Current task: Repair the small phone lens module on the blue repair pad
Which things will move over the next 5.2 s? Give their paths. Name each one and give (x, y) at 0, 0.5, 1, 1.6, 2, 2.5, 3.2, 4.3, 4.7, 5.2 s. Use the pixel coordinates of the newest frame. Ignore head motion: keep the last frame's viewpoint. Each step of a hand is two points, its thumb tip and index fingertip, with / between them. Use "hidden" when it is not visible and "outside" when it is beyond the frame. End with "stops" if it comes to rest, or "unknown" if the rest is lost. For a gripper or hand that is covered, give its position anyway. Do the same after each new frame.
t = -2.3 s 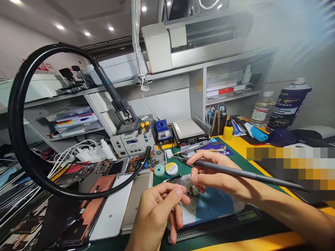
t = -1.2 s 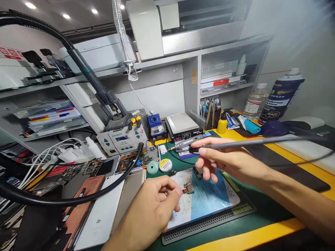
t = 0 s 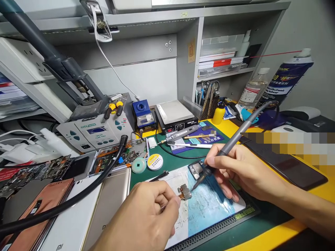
right hand: (205, 159)/(212, 166) (206, 161)/(212, 168) (205, 164)/(211, 170) (204, 165)/(209, 168) (207, 167)/(210, 169) stops

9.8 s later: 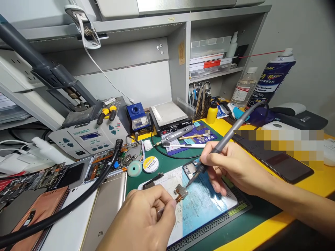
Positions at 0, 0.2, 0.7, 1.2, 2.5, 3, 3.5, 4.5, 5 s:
left hand: (181, 197)/(173, 222) (179, 198)/(172, 220) (177, 197)/(171, 222) (176, 198)/(172, 227) (175, 198)/(172, 227) (173, 199)/(171, 226) (174, 199)/(173, 227) (176, 197)/(174, 226) (177, 198)/(173, 225)
right hand: (200, 158)/(207, 164) (203, 165)/(209, 167) (202, 167)/(208, 170) (201, 163)/(204, 169) (198, 166)/(201, 170) (200, 168)/(201, 170) (201, 169)/(201, 171) (201, 173)/(201, 170) (202, 170)/(202, 170)

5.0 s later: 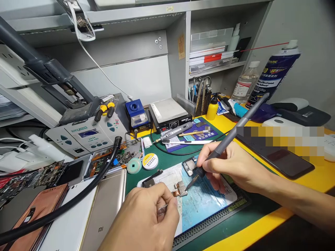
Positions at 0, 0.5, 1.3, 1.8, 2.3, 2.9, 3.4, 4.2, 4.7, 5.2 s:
grey soldering iron: (220, 149) (221, 148) (222, 148) (221, 148) (222, 147) (222, 148) (221, 147) (226, 145) stops

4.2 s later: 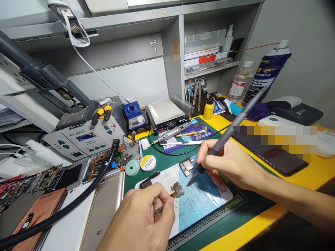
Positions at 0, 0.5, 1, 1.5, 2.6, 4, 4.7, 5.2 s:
grey soldering iron: (220, 144) (219, 144) (219, 144) (218, 144) (223, 151) (218, 147) (221, 151) (222, 152)
right hand: (200, 163)/(202, 165) (200, 163)/(201, 164) (199, 163)/(201, 164) (199, 160)/(201, 163) (206, 171)/(200, 171) (197, 162)/(200, 162) (200, 170)/(202, 168) (201, 174)/(201, 171)

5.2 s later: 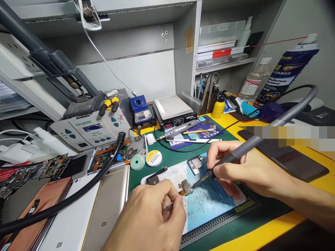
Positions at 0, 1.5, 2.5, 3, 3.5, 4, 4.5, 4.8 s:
grey soldering iron: (240, 152) (243, 154) (245, 154) (243, 153) (242, 152) (245, 155) (247, 155) (234, 147)
right hand: (215, 174)/(214, 170) (218, 175)/(216, 173) (217, 178)/(216, 174) (218, 176)/(217, 172) (217, 173)/(216, 169) (221, 178)/(218, 174) (222, 179)/(217, 174) (210, 161)/(215, 163)

